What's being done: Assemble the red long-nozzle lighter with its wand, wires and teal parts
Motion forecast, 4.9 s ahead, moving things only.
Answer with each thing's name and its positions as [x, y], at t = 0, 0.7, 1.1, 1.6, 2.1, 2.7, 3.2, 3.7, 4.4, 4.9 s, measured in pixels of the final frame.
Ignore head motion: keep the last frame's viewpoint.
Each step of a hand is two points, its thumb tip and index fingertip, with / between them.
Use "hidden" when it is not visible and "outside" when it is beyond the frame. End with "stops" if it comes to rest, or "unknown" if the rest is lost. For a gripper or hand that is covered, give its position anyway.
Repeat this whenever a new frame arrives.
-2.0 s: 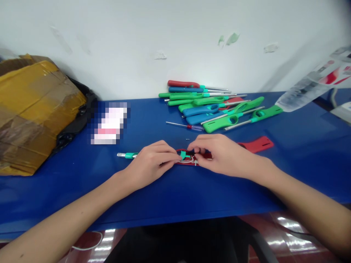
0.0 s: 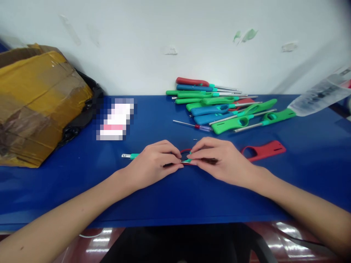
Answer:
red long-nozzle lighter with wand and teal parts: [183, 159] [186, 158] [187, 158] [187, 158] [187, 160] [188, 161] [188, 162] [188, 165] [188, 161] [188, 162]
left hand: [183, 165]/[182, 168] [184, 163]/[189, 162] [183, 163]/[190, 161] [183, 163]/[186, 165] [180, 162]/[192, 160] [184, 167]/[189, 165] [185, 166]/[192, 167] [183, 166]/[193, 170] [187, 167]/[193, 165] [186, 167]/[194, 161]
right hand: [194, 160]/[187, 161] [197, 163]/[187, 144] [206, 156]/[204, 158] [206, 157]/[204, 159] [204, 158]/[203, 160] [204, 159]/[202, 161] [203, 160]/[200, 162] [201, 163]/[200, 167] [207, 159]/[206, 169] [205, 169]/[196, 163]

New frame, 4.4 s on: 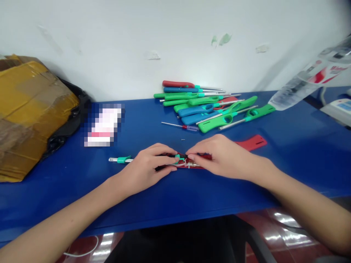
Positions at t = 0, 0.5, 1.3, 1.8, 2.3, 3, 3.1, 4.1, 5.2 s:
red long-nozzle lighter with wand and teal parts: [177, 161] [176, 162] [176, 161] [173, 158] [172, 153] stops
left hand: [175, 167]/[181, 164] [175, 167]/[182, 161] [174, 167]/[182, 161] [172, 167]/[172, 161] [169, 160]/[173, 155] [167, 159]/[173, 155] [167, 159]/[173, 154] [168, 161]/[177, 155] [169, 162]/[175, 158]
right hand: [194, 158]/[193, 167] [192, 168]/[184, 162] [190, 167]/[185, 163] [189, 164]/[183, 154] [186, 157]/[181, 146] [188, 156]/[183, 148] [189, 156]/[183, 147] [187, 158]/[179, 152] [188, 159]/[180, 152]

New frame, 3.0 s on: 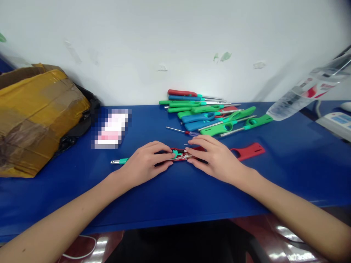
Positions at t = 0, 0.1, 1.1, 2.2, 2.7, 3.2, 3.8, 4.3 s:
left hand: [171, 162]/[176, 158] [171, 162]/[176, 158] [172, 164]/[180, 159] [172, 165]/[178, 161] [164, 165]/[171, 151] [166, 168]/[176, 152] [168, 165]/[178, 154] [167, 165]/[178, 155]

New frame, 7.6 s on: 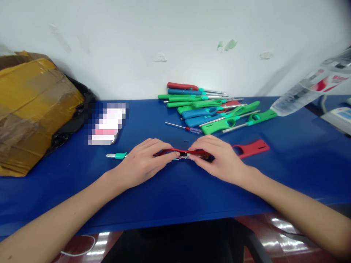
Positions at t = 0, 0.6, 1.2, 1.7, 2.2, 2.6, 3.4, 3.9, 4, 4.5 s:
left hand: [168, 160]/[178, 156] [170, 162]/[179, 151] [171, 162]/[180, 152] [171, 162]/[178, 153] [170, 162]/[178, 153] [171, 161]/[178, 152] [171, 157]/[179, 150] [172, 158]/[174, 146] [172, 158]/[176, 151] [173, 159]/[178, 151]
right hand: [192, 155]/[189, 153] [193, 161]/[186, 154] [192, 161]/[184, 154] [194, 161]/[188, 149] [195, 164]/[188, 154] [193, 162]/[185, 147] [193, 156]/[186, 152] [191, 159]/[180, 149] [190, 158]/[178, 152] [189, 159]/[178, 153]

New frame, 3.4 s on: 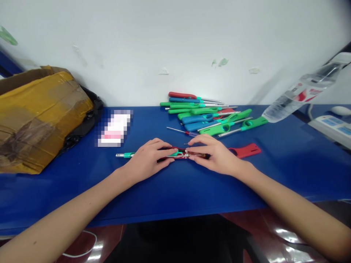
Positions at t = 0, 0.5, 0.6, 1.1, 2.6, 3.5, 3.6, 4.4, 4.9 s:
red long-nozzle lighter with wand and teal parts: [176, 154] [176, 154] [175, 154] [175, 155] [177, 156] [175, 154] [175, 154] [171, 155] [168, 156]
red lighter casing half cover: [246, 151] [246, 151] [246, 151] [246, 151] [246, 151] [246, 151] [246, 151] [236, 153] [183, 150]
left hand: [172, 158]/[179, 152] [173, 159]/[175, 149] [173, 159]/[177, 152] [174, 159]/[178, 153] [174, 161]/[178, 155] [173, 160]/[176, 155] [173, 160]/[177, 152] [150, 159]/[154, 159] [150, 159]/[151, 161]
right hand: [192, 157]/[186, 154] [190, 160]/[180, 151] [190, 159]/[179, 154] [188, 160]/[178, 154] [186, 149]/[185, 154] [199, 158]/[194, 157] [198, 158]/[194, 156] [239, 159]/[228, 153] [193, 152]/[184, 150]

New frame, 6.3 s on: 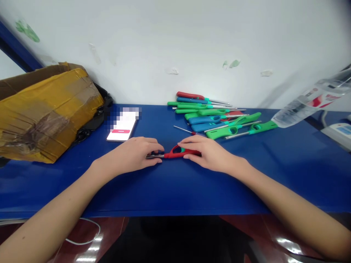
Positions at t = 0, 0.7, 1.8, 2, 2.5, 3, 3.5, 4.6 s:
red long-nozzle lighter with wand and teal parts: [174, 155] [176, 155] [177, 156] [177, 158] [179, 155] [182, 156] [182, 156] [177, 156]
red lighter casing half cover: [186, 152] [190, 152] [187, 153] [185, 151] [195, 137] [205, 138] [204, 140] [200, 152]
left hand: [162, 160]/[165, 155] [171, 158]/[171, 158] [176, 161]/[178, 147] [174, 161]/[176, 139] [172, 159]/[176, 142] [181, 163]/[187, 150] [182, 161]/[190, 155] [177, 161]/[185, 145]
right hand: [186, 155]/[177, 148] [187, 162]/[180, 146] [187, 160]/[181, 147] [189, 156]/[182, 146] [198, 143]/[192, 132] [206, 143]/[202, 135] [205, 144]/[201, 136] [207, 155]/[200, 152]

